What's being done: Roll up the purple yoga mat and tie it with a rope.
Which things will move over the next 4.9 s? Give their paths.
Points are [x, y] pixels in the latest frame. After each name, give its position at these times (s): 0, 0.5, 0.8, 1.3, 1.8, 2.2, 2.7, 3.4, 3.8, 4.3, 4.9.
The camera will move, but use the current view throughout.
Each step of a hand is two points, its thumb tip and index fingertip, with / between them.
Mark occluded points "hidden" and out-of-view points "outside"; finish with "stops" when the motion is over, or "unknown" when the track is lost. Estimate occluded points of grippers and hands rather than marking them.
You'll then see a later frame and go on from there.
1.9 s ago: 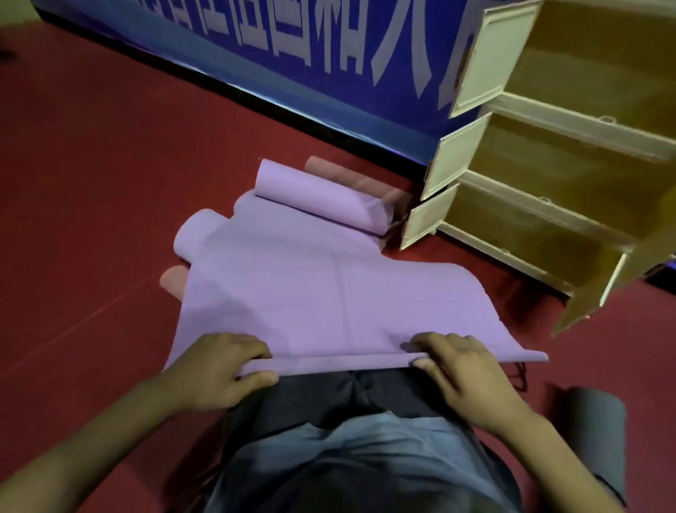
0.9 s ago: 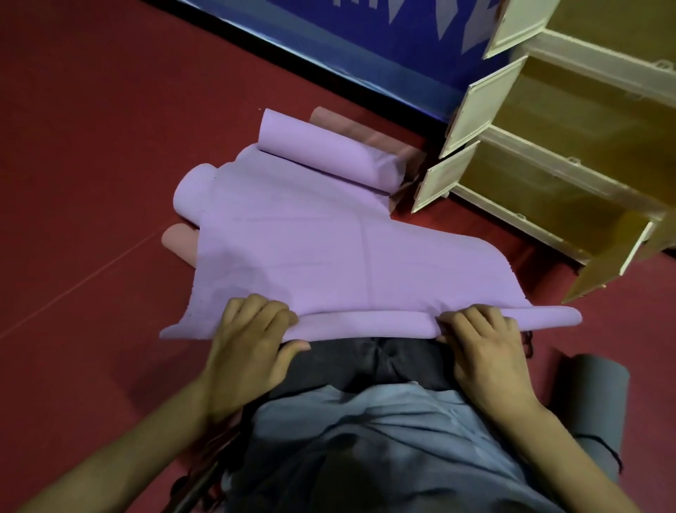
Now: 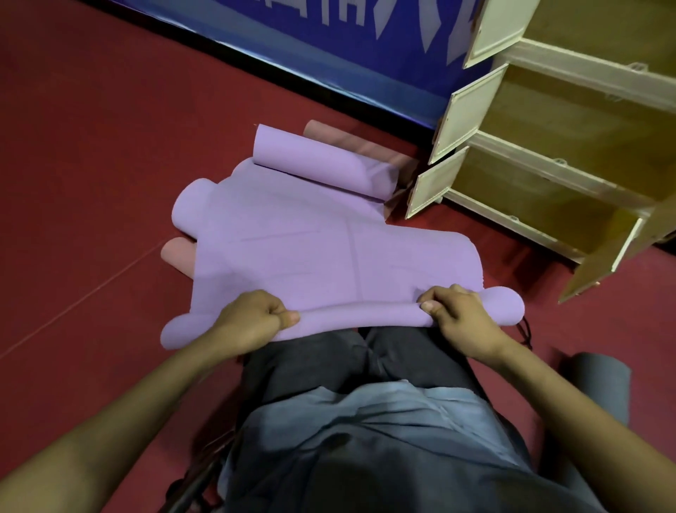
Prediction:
purple yoga mat: [330, 254] [328, 255] [331, 253] [331, 248] [331, 247] [331, 240] [333, 231] [328, 220] [329, 220] [327, 222] [334, 216]
left hand: [295, 314]/[273, 332] [297, 307]/[277, 303] [298, 302]/[290, 313] [296, 312]/[284, 310] [296, 272]/[290, 279] [298, 273]/[288, 278] [313, 285]/[291, 266] [311, 243]/[293, 251] [306, 245]/[291, 255] [312, 267]/[296, 251] [319, 227]/[295, 243]
right hand: [425, 302]/[421, 314] [417, 300]/[428, 305] [415, 319]/[424, 306] [425, 302]/[426, 304] [413, 271]/[424, 278] [398, 298]/[415, 284] [401, 268]/[407, 264] [391, 238]/[408, 252] [397, 246]/[410, 254] [394, 241]/[400, 252] [398, 221]/[400, 237]

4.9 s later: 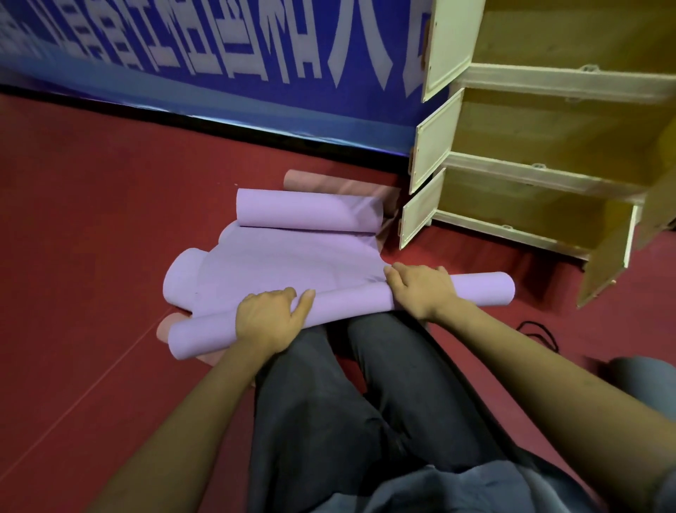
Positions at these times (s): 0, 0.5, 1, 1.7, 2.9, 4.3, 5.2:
purple yoga mat: [322, 275] [330, 287] [332, 306] [327, 304] [329, 290] [332, 268] [328, 300]
left hand: [308, 292]/[287, 311] [315, 310]/[287, 334] [312, 348]/[295, 353] [310, 326]/[293, 344] [315, 298]/[298, 320] [325, 268]/[311, 291] [312, 313]/[300, 330]
right hand: [389, 268]/[396, 284] [401, 305]/[395, 291] [410, 320]/[424, 331] [392, 303]/[410, 318] [392, 306]/[397, 306] [386, 262]/[406, 278] [397, 309]/[414, 323]

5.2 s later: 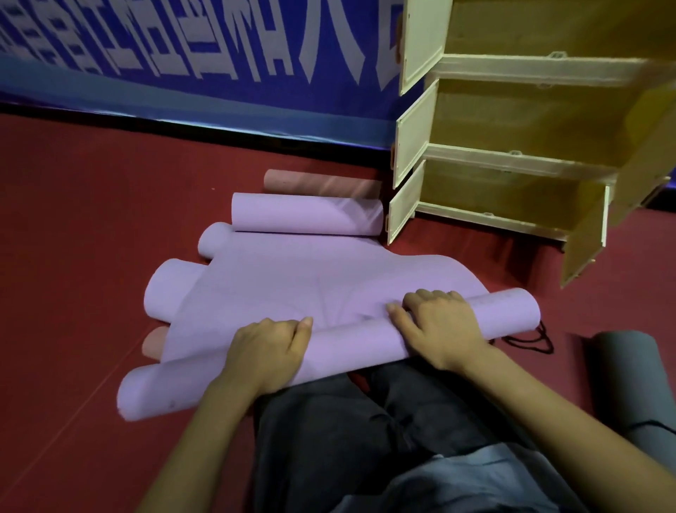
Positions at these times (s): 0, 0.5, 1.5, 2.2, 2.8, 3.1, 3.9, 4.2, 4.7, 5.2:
purple yoga mat: [322, 305] [328, 306] [328, 288] [326, 283] [332, 313] [335, 305] [332, 297] [329, 299] [332, 288] [330, 285]
left hand: [307, 319]/[296, 337] [308, 306]/[301, 327] [316, 299]/[292, 319] [317, 278]/[291, 310] [320, 333]/[290, 358] [322, 310]/[299, 339] [315, 310]/[300, 323] [315, 313]/[301, 318] [312, 281]/[301, 306] [305, 274]/[295, 290]
right hand: [394, 308]/[411, 320] [396, 303]/[414, 311] [371, 264]/[390, 276] [361, 270]/[385, 282] [378, 317]/[400, 320] [376, 297]/[393, 302] [359, 286]/[380, 295] [358, 286]/[380, 296] [366, 280]/[382, 295] [361, 295]/[375, 281]

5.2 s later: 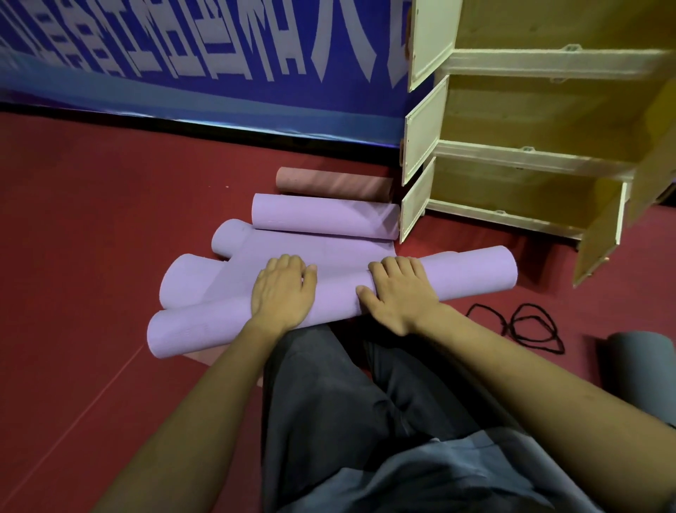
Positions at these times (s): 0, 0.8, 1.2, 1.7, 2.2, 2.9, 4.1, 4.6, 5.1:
purple yoga mat: [333, 277] [336, 268] [331, 262] [328, 292] [342, 323] [338, 307] [333, 301] [342, 318] [346, 307]
left hand: [309, 266]/[299, 282] [326, 259]/[304, 277] [322, 250]/[303, 265] [322, 282]/[303, 296] [334, 318]/[313, 335] [332, 307]/[314, 332] [330, 286]/[309, 291] [338, 308]/[315, 338] [330, 276]/[316, 301]
right hand: [362, 287]/[378, 274] [353, 256]/[365, 255] [350, 247]/[369, 252] [356, 278]/[379, 288] [384, 324]/[405, 339] [378, 296]/[389, 303] [390, 279]/[416, 297] [422, 318]/[437, 332] [384, 323]/[404, 304]

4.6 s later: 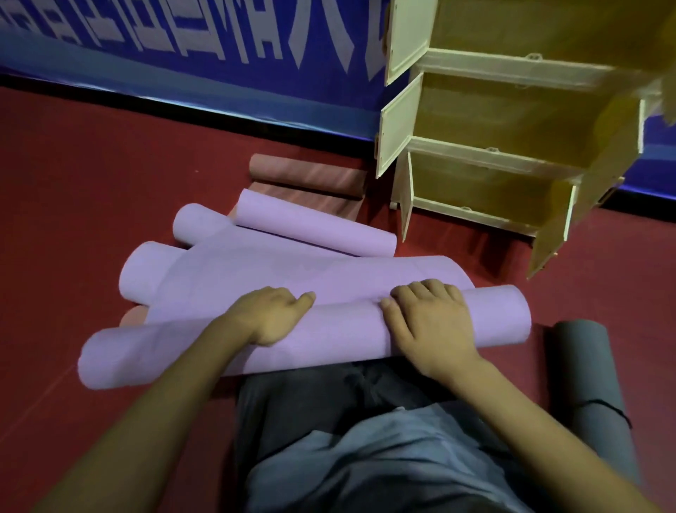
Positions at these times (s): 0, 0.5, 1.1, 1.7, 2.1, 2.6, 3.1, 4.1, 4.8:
purple yoga mat: [315, 301] [318, 291] [320, 274] [317, 265] [310, 274] [311, 300] [313, 290] [319, 272] [320, 253]
left hand: [311, 292]/[287, 321] [303, 261]/[289, 285] [328, 276]/[295, 296] [328, 246]/[300, 257] [327, 256]/[298, 263] [335, 289]/[306, 321] [331, 270]/[309, 290] [324, 260]/[297, 275] [316, 309]/[296, 241]
right hand: [390, 301]/[404, 315] [354, 305]/[374, 288] [345, 261]/[365, 272] [350, 246]/[366, 261] [347, 254]/[368, 265] [354, 287]/[378, 304] [363, 298]/[378, 288] [349, 252]/[366, 263] [366, 305]/[357, 244]

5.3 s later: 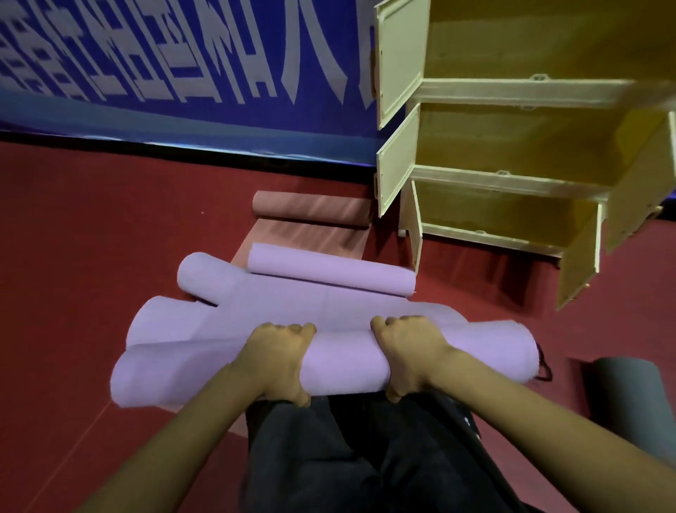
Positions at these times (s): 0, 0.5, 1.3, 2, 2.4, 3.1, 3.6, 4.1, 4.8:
purple yoga mat: [333, 336] [356, 343] [409, 424] [390, 401] [383, 393] [380, 371] [376, 369] [401, 418] [400, 434]
left hand: [306, 400]/[304, 346] [325, 426]/[339, 354] outside/[374, 442] [374, 490]/[383, 409] [366, 487]/[366, 399] [365, 446]/[360, 338] [361, 436]/[355, 368] [405, 510]/[378, 425] [417, 443]/[388, 405]
right hand: [395, 393]/[386, 336] [422, 417]/[409, 351] outside/[480, 446] [483, 506]/[451, 408] [463, 485]/[435, 396] [445, 446]/[426, 375] [431, 452]/[424, 376] [507, 511]/[455, 413] outside/[470, 423]

